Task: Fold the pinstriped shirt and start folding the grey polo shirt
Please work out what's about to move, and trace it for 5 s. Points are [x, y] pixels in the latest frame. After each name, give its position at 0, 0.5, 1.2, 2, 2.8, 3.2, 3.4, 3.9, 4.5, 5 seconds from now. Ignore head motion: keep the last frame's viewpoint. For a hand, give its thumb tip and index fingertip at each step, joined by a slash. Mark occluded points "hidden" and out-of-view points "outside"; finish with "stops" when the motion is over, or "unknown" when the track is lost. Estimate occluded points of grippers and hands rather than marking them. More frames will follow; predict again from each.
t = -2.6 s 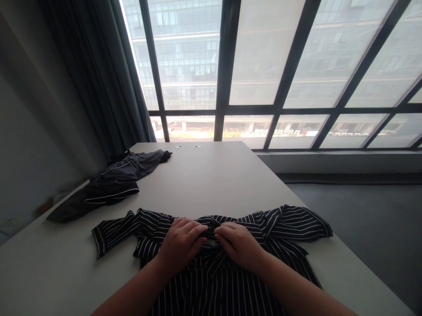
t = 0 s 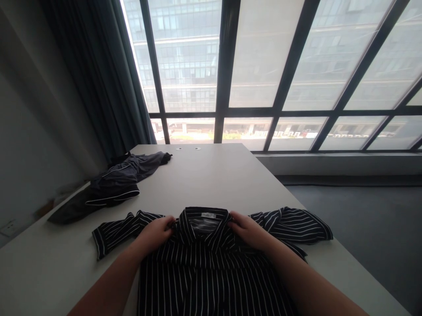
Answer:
black pinstriped shirt: [211, 276] [207, 239] [205, 235] [204, 206] [204, 206] [204, 206] [199, 212] [202, 220] [209, 227] [209, 227]
left hand: [172, 231]/[177, 227] [176, 178]/[178, 178] [195, 189]/[192, 183] [198, 177]/[197, 172] [179, 174]/[176, 171] [154, 192]/[155, 188] [146, 197]/[147, 192] [148, 199]/[149, 196] [137, 192]/[127, 187] [114, 189]/[112, 188]
right hand: [227, 225]/[222, 223] [225, 179]/[223, 179] [212, 189]/[214, 182] unknown

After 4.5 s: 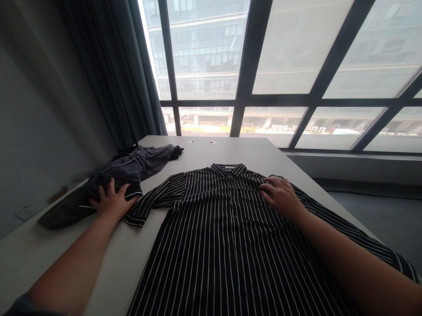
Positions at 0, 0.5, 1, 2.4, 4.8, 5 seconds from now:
black pinstriped shirt: [224, 239] [224, 239] [224, 239] [229, 263] [225, 240] [225, 240]
left hand: [139, 193]/[128, 185] [112, 188]/[112, 186] [117, 188]/[108, 181] outside outside [148, 314]/[159, 287]
right hand: [262, 192]/[259, 189] [331, 275]/[321, 256] [335, 254]/[327, 237] outside [337, 242]/[333, 225] [298, 208]/[292, 198]

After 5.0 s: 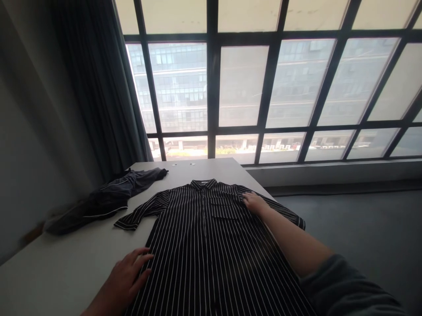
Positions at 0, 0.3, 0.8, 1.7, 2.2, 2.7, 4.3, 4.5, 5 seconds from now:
left hand: [148, 269]/[154, 258] [173, 210]/[173, 205] [164, 195]/[160, 193] [192, 189]/[189, 185] [184, 190]/[180, 186] [141, 233]/[143, 224] [144, 233]/[145, 224] stops
right hand: [244, 199]/[243, 195] [231, 190]/[232, 187] [232, 189]/[234, 185] [231, 188]/[233, 183] [236, 183]/[237, 180] [282, 208]/[280, 209] [267, 185]/[267, 176] [261, 179]/[259, 171] [233, 169]/[230, 161]

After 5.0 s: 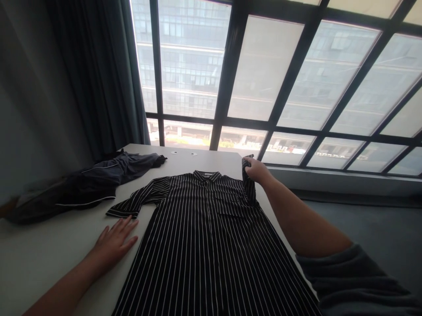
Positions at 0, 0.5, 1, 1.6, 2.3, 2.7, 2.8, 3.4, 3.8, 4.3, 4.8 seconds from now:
left hand: [134, 236]/[136, 222] [134, 236]/[137, 221] [134, 236]/[136, 222] [133, 237]/[136, 222] outside/[255, 304] outside outside [236, 286]/[243, 256] [181, 248]/[187, 227] [187, 308]/[200, 274] outside
right hand: [246, 169]/[243, 159] [209, 197]/[212, 190] [202, 197]/[206, 190] [242, 200]/[246, 194] [241, 193]/[244, 188] [244, 192]/[249, 187] [248, 192]/[252, 187] [252, 192]/[254, 185] [275, 282]/[275, 256] [293, 301]/[290, 274] [290, 301]/[288, 273]

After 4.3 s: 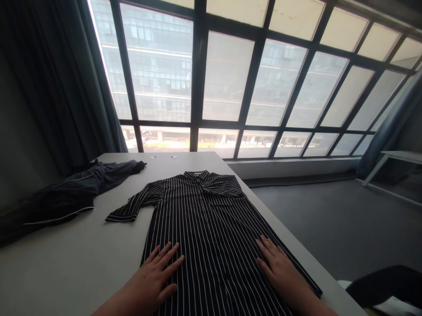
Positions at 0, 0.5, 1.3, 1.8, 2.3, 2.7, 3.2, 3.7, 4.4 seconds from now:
black pinstriped shirt: [206, 230] [206, 230] [199, 223] [201, 224] [202, 220] [202, 220] [202, 220] [202, 220] [201, 223]
left hand: [174, 284]/[183, 255] outside/[174, 294] [113, 200]/[113, 199] [135, 198]/[137, 198] [123, 212]/[121, 206] [113, 210]/[114, 206] [112, 214]/[110, 206] [112, 215]/[108, 205] [107, 211]/[111, 207]
right hand: [256, 258]/[256, 240] [254, 258]/[254, 240] [170, 239]/[170, 224] [171, 237]/[171, 224] [171, 238]/[170, 225] [151, 201]/[152, 194] [146, 191]/[149, 185] [149, 187]/[151, 182] [241, 225]/[238, 217]

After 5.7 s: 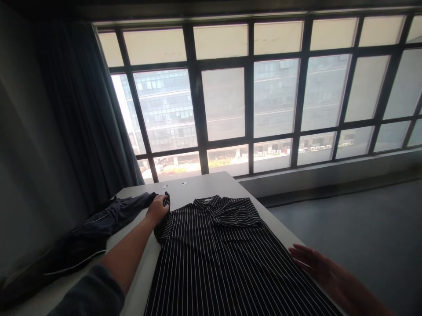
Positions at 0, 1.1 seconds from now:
left hand: [166, 205]/[168, 197] [182, 225]/[180, 219]

